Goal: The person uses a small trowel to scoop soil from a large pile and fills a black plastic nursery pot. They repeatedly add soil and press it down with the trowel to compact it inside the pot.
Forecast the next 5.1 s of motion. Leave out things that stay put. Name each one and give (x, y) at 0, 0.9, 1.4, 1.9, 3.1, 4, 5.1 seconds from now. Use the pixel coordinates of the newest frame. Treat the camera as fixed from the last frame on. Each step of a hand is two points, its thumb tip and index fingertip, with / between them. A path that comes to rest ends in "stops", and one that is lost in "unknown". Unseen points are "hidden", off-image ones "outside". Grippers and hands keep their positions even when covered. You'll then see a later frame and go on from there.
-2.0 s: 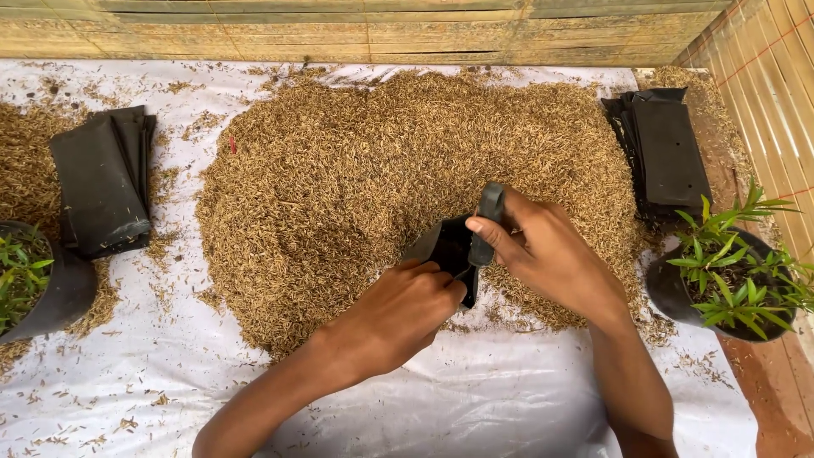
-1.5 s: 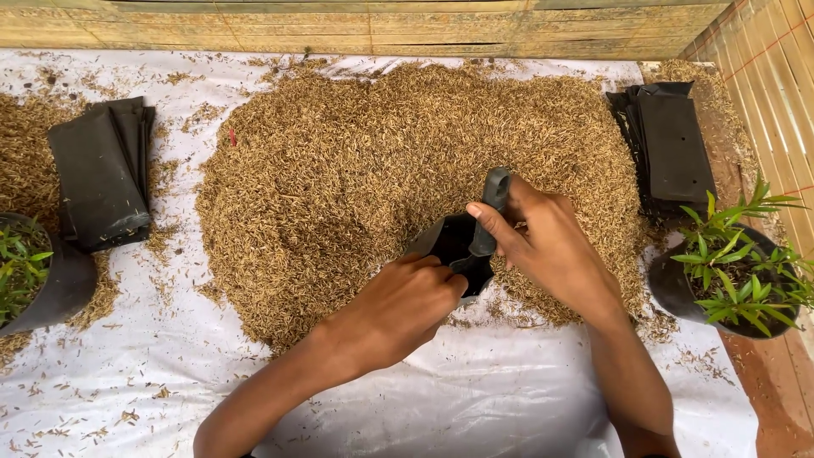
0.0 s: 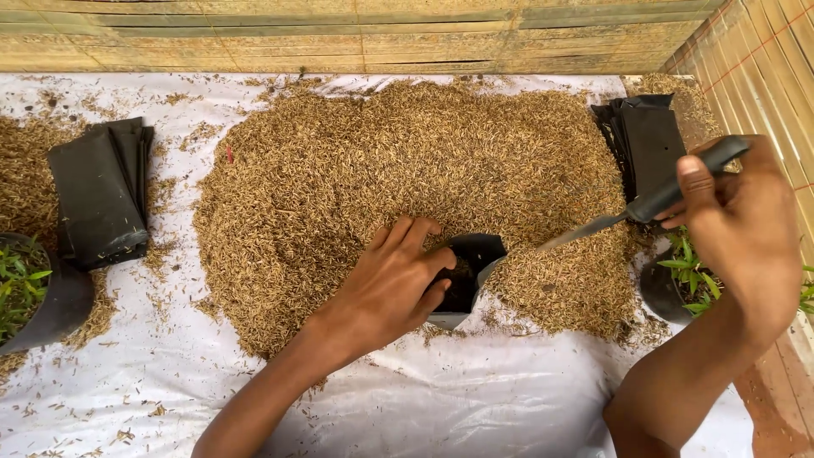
small dark garden trowel: (636, 212) (514, 178) (464, 183) (484, 166) (539, 242) (659, 173) (487, 184)
open black plastic nursery bag: (463, 277) (460, 279) (459, 281) (457, 281) (446, 290) (456, 271) (451, 275)
left hand: (438, 288)/(443, 272) (426, 275)/(427, 256) (423, 276)/(428, 256) (412, 277)/(419, 263) (399, 266)/(419, 246) (421, 314)/(466, 295) (483, 336)/(482, 298)
right hand: (684, 161)/(707, 168) (563, 147)/(560, 131) (507, 166)/(507, 150) (538, 154)/(537, 137) (591, 229)/(616, 217) (715, 159)/(727, 132) (530, 169)/(528, 161)

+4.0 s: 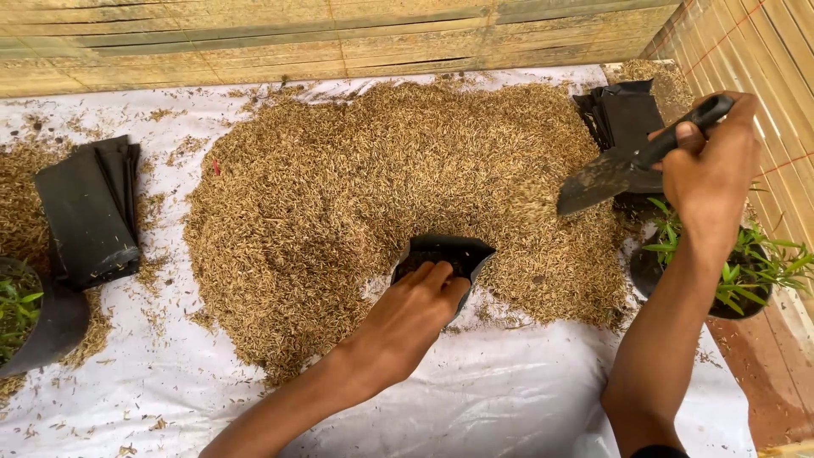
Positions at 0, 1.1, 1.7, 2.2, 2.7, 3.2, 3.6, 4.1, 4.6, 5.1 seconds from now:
small dark garden trowel: (636, 160) (470, 181) (500, 169) (529, 195) (501, 243) (461, 254) (461, 261) (457, 253) stops
open black plastic nursery bag: (443, 268) (437, 272) (441, 273) (445, 277) (448, 278) (435, 281) stops
left hand: (410, 313)/(453, 291) (471, 330)/(468, 294) (448, 337)/(474, 296) (454, 336)/(478, 302) (433, 294)/(440, 281) (396, 254)/(413, 235) (381, 253)/(405, 228) (389, 255)/(404, 229) stops
right hand: (688, 143)/(698, 116) (512, 164)/(508, 156) (549, 148)/(554, 137) (574, 165)/(587, 158) (532, 253)/(543, 208) (504, 262)/(475, 234) (510, 279)/(469, 254) (482, 252)/(478, 236) (504, 253)/(462, 224) (526, 275)/(466, 244)

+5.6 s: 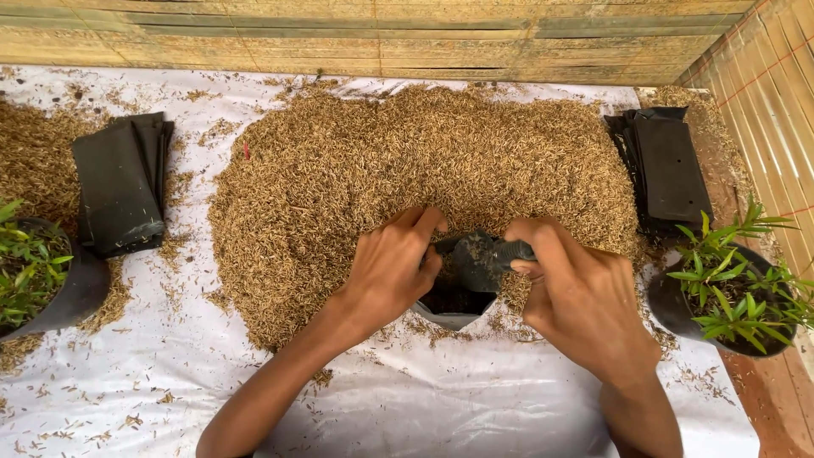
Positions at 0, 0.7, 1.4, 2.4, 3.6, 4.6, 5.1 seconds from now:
small dark garden trowel: (493, 257) (489, 272) (487, 273) (486, 268) (476, 269) (472, 266) (511, 244)
left hand: (411, 255)/(437, 228) (412, 255)/(436, 233) (408, 259)/(436, 234) (405, 264)/(432, 234) (422, 245)/(412, 241) (423, 241)/(428, 228) (427, 259)/(429, 220)
right hand: (566, 281)/(517, 242) (554, 284)/(490, 243) (548, 279)/(496, 240) (551, 272)/(507, 240) (543, 294)/(487, 273) (528, 297)/(481, 282) (577, 259)/(528, 243)

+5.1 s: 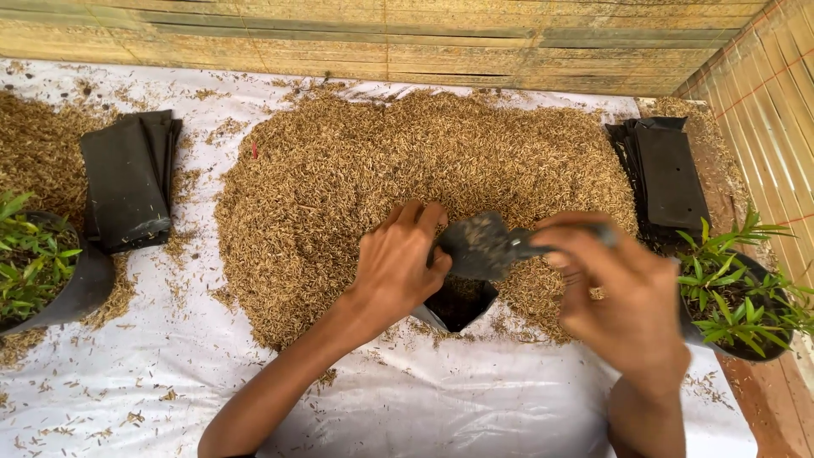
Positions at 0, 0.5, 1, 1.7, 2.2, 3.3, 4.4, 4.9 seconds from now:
small dark garden trowel: (519, 243) (616, 253) (565, 246) (568, 205) (587, 195) (554, 197) (532, 236) (535, 233)
left hand: (433, 258)/(435, 220) (429, 251)/(437, 223) (425, 250)/(432, 230) (426, 252)/(431, 233) (427, 247)/(432, 228) (429, 252)/(432, 232) (431, 254)/(419, 248) (425, 258)/(406, 267)
right hand: (583, 258)/(536, 242) (646, 212)/(657, 166) (579, 226)/(570, 192) (595, 170)/(603, 154) (621, 169)/(633, 156) (607, 190)/(626, 177) (591, 222)/(600, 207) (589, 219)/(616, 208)

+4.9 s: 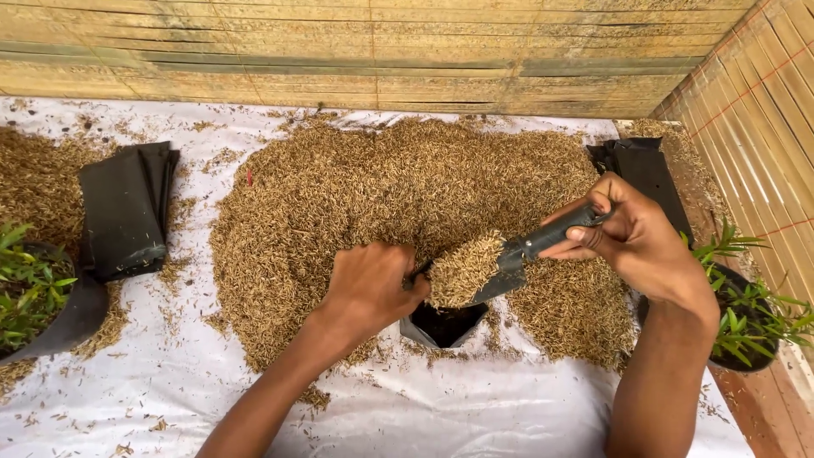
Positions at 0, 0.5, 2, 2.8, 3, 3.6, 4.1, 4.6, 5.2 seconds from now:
small dark garden trowel: (521, 249) (520, 252) (485, 283) (484, 282) (476, 283) (492, 277) (474, 286) (477, 287) (471, 302)
left hand: (416, 277)/(399, 285) (421, 273)/(402, 277) (408, 266)/(407, 268) (407, 272)/(402, 282) (420, 263)/(418, 249) (410, 256)/(418, 254) (409, 279)/(423, 236) (408, 281)/(416, 250) (406, 294)/(424, 257)
right hand: (572, 235)/(596, 224) (571, 235)/(599, 216) (494, 290)/(492, 275) (488, 288)/(488, 269) (483, 290)/(478, 277) (497, 286)/(497, 270) (470, 300)/(471, 285) (486, 295)/(485, 284) (465, 314)/(470, 297)

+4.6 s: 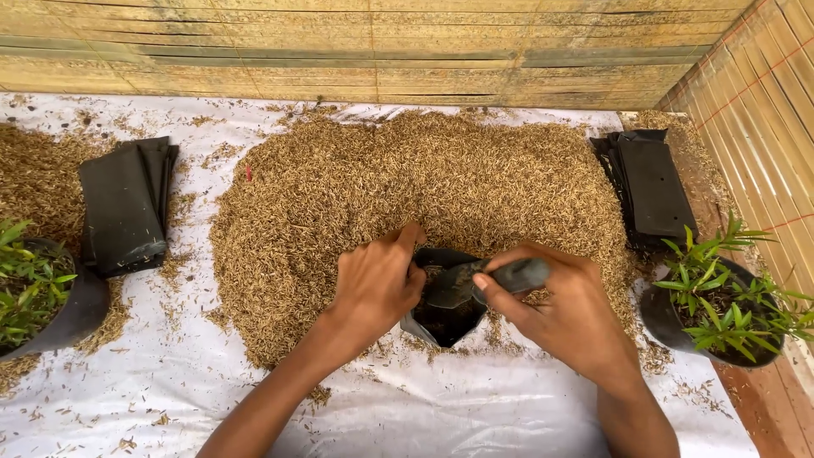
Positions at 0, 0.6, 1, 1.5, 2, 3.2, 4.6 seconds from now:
small dark garden trowel: (476, 282) (469, 297) (466, 290) (470, 286) (482, 273) (513, 232) (543, 196)
open black plastic nursery bag: (444, 298) (442, 299) (444, 297) (448, 298) (446, 296) (428, 286) (459, 300)
left hand: (407, 276)/(415, 245) (404, 289)/(422, 251) (404, 291)/(412, 256) (409, 303)/(417, 253) (399, 302)/(412, 253) (423, 342)/(441, 342) (463, 308)/(464, 292)
right hand: (485, 290)/(484, 280) (463, 309)/(469, 292) (467, 301)/(464, 285) (469, 298)/(481, 283) (485, 285)/(490, 256) (528, 209)/(534, 195) (584, 179)/(602, 161)

